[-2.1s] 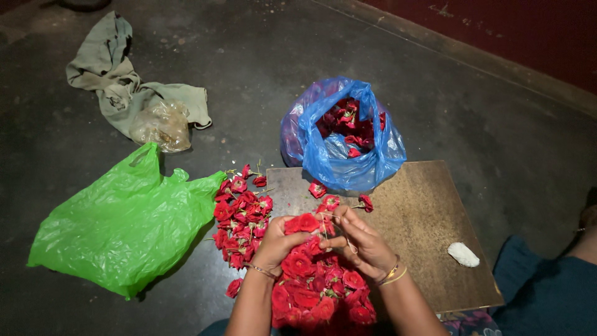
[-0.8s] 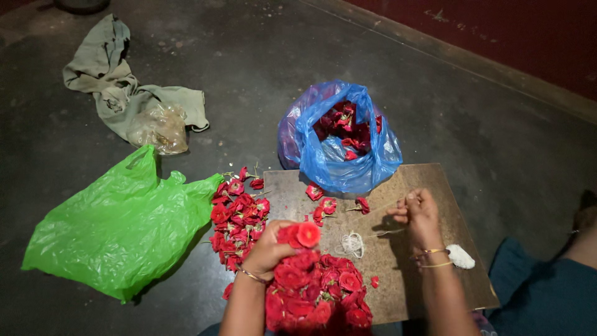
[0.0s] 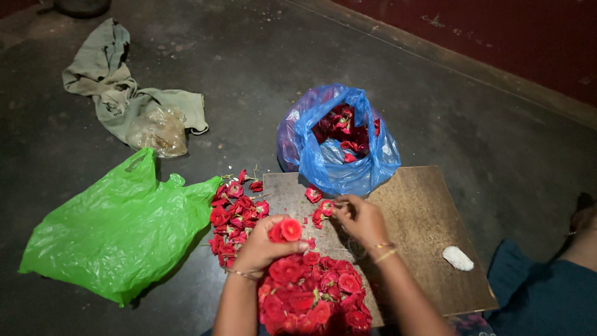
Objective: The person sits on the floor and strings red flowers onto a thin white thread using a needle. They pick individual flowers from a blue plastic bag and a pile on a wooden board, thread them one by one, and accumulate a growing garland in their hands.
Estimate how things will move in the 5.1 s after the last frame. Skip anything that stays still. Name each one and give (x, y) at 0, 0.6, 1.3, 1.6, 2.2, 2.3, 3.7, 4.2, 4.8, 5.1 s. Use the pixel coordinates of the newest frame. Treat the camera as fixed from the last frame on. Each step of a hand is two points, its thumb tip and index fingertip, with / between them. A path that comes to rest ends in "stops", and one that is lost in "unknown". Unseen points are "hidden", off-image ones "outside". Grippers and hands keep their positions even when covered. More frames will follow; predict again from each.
thin white thread: (353, 250) (353, 250) (353, 250) (353, 250) (353, 250) (353, 250) (355, 230) (349, 254) (354, 236) (350, 262)
red rose with pale center: (327, 207) (290, 217) (294, 213) (297, 216) (300, 214) (301, 214) hidden hidden hidden hidden
left hand: (304, 249)/(296, 236) (298, 226)/(300, 219) (297, 226)/(299, 217) (300, 231)/(302, 221) (302, 230)/(304, 222) (302, 230)/(303, 221) (303, 230)/(302, 218) (305, 238)/(309, 224) (298, 228)/(300, 216) (305, 241)/(314, 229)
right hand: (335, 213)/(338, 201) (314, 225)/(312, 218) (318, 223)/(322, 207) (321, 220)/(324, 209) (324, 229)/(319, 222) (323, 229)/(318, 223) (334, 239)/(338, 253) (331, 216)/(332, 227) (311, 245)/(313, 255) (321, 222)/(320, 229)

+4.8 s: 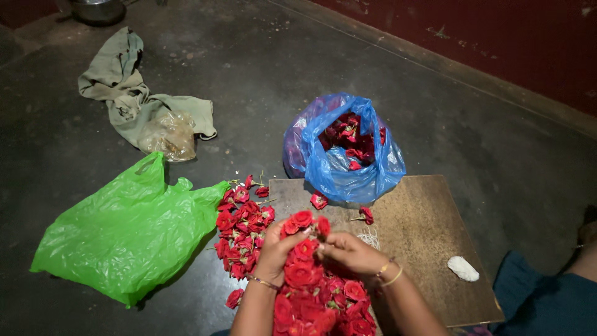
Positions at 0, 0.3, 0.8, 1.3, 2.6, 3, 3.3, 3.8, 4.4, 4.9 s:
thin white thread: (368, 240) (364, 266) (360, 249) (361, 257) (344, 237) (340, 231) (337, 235) (364, 248) stops
red rose with green stem: (366, 215) (366, 215) (366, 215) (366, 215) (366, 215) (366, 215) (366, 215) (366, 215) (352, 205) (316, 230)
left hand: (306, 232)/(308, 220) (313, 245)/(322, 233) (310, 237)/(312, 226) (313, 243)/(316, 232) (313, 247)/(315, 228) (317, 256)/(323, 238) (314, 250)/(319, 240) (313, 263)/(319, 255) (310, 244)/(312, 235) (316, 246)/(319, 231)
right hand: (318, 250)/(320, 260) (329, 226)/(327, 234) (356, 215)/(350, 224) (340, 230)/(342, 243) (346, 229)/(338, 227) (345, 222)/(339, 222) (348, 217)/(345, 220) (403, 217)/(403, 222) (359, 213)/(357, 206) (331, 234)/(328, 229)

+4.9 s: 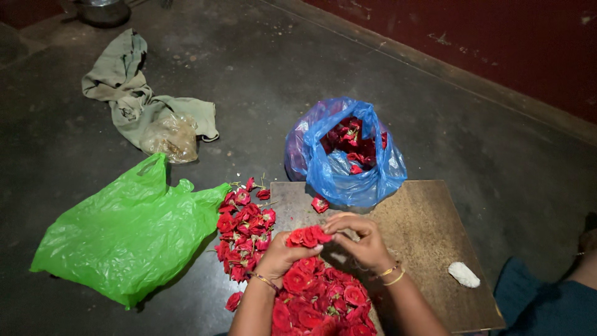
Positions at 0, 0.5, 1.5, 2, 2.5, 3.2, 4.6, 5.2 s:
red rose garland: (312, 289) (315, 287) (315, 289) (313, 289) (306, 283) (306, 281) (308, 281) (307, 270)
red rose with green stem: (319, 234) (315, 231) (308, 226) (309, 224) hidden hidden hidden hidden
pinkish red rose: (320, 204) (317, 202) (326, 232) (320, 235) (280, 208) (269, 199) stops
left hand: (317, 250)/(321, 235) (313, 245)/(314, 232) (310, 240)/(311, 228) (308, 240)/(309, 228) (277, 224)/(270, 216) (276, 227)/(253, 213) (300, 238)/(299, 229) (303, 232)/(303, 223)
right hand: (333, 238)/(330, 233) (327, 226)/(318, 197) (329, 239)/(324, 231) (325, 242)/(320, 229) (284, 210)/(278, 204) (310, 183)/(302, 173) (314, 218)/(312, 184) (322, 161)/(321, 148)

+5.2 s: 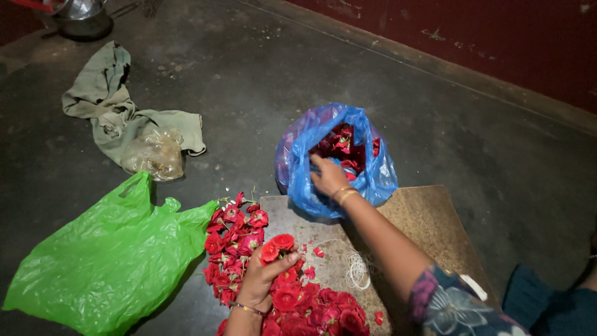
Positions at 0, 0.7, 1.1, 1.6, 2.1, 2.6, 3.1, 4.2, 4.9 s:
red rose garland: (298, 299) (299, 292) (300, 304) (302, 320) (301, 319) (301, 318) (298, 315) stops
bright red rose: hidden hidden (339, 171) (312, 246) (306, 247) (303, 243) (319, 228) (285, 241) (288, 243)
small crimson rose: hidden hidden (353, 172) (333, 240) (333, 236) hidden hidden (332, 235) (315, 249)
left hand: (293, 257)/(293, 246) (300, 265)/(300, 256) (304, 273)/(303, 263) (305, 286)/(306, 271) (303, 283)/(305, 272) (301, 278)/(306, 266) (290, 259)/(293, 248) (287, 255)/(287, 244) (292, 256)/(295, 246)
right hand: (313, 175)/(312, 161) (306, 164)/(307, 166) (343, 178)/(346, 174) (322, 249)/(324, 244) (337, 233)/(327, 220) (309, 242)/(310, 234) (332, 222)/(329, 223) (339, 243)/(332, 222) (320, 252)/(310, 240)

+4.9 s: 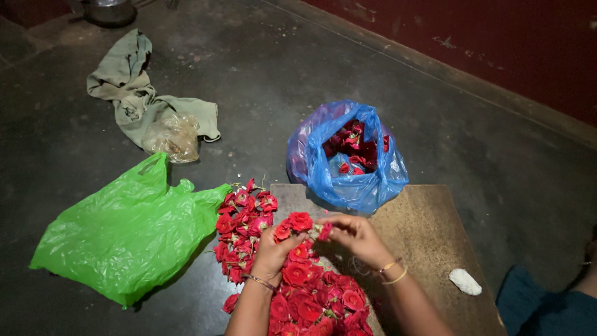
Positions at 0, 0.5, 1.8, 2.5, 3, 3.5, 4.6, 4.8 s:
thin white thread: (360, 265) hidden (333, 252) (358, 259) (360, 271) (358, 270) (358, 254) (355, 239)
bright red rose: (300, 221) (300, 222) (302, 223) (307, 226) (294, 223) (313, 245) hidden hidden
small crimson rose: (324, 231) (317, 240) (319, 236) (318, 245) (317, 234) hidden hidden hidden
left hand: (302, 236)/(305, 227) (300, 237)/(303, 230) (302, 237)/(305, 228) (304, 239)/(306, 229) (297, 238)/(300, 227) (305, 258)/(320, 246) (310, 249)/(310, 235) (309, 250)/(312, 237)
right hand: (329, 234)/(320, 222) (325, 238)/(315, 228) (336, 247)/(340, 260) (333, 219)/(335, 230) (313, 254)/(314, 264) (317, 239)/(317, 246) (363, 206)/(357, 212) (358, 208)/(345, 209)

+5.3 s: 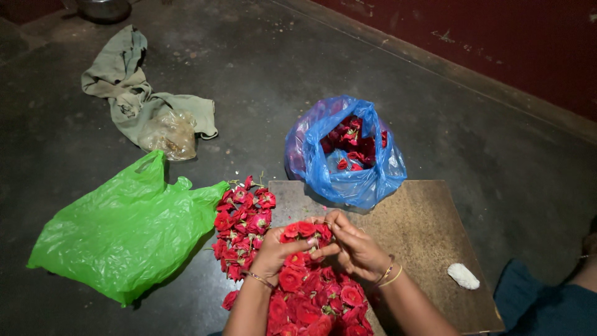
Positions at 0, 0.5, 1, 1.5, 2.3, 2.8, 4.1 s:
thin white thread: (338, 235) (342, 238) (345, 240) (359, 252) (371, 248) (362, 254) (342, 244)
left hand: (309, 243)/(312, 230) (312, 246)/(309, 232) (310, 248)/(310, 230) (304, 250)/(310, 236) (301, 253)/(308, 239) (301, 247)/(308, 234) (310, 253)/(311, 239)
right hand: (337, 225)/(331, 227) (351, 221)/(343, 227) (354, 225)/(345, 225) (377, 204)/(375, 207) (323, 257)/(313, 246) (354, 218)/(350, 227) (344, 230)/(336, 234)

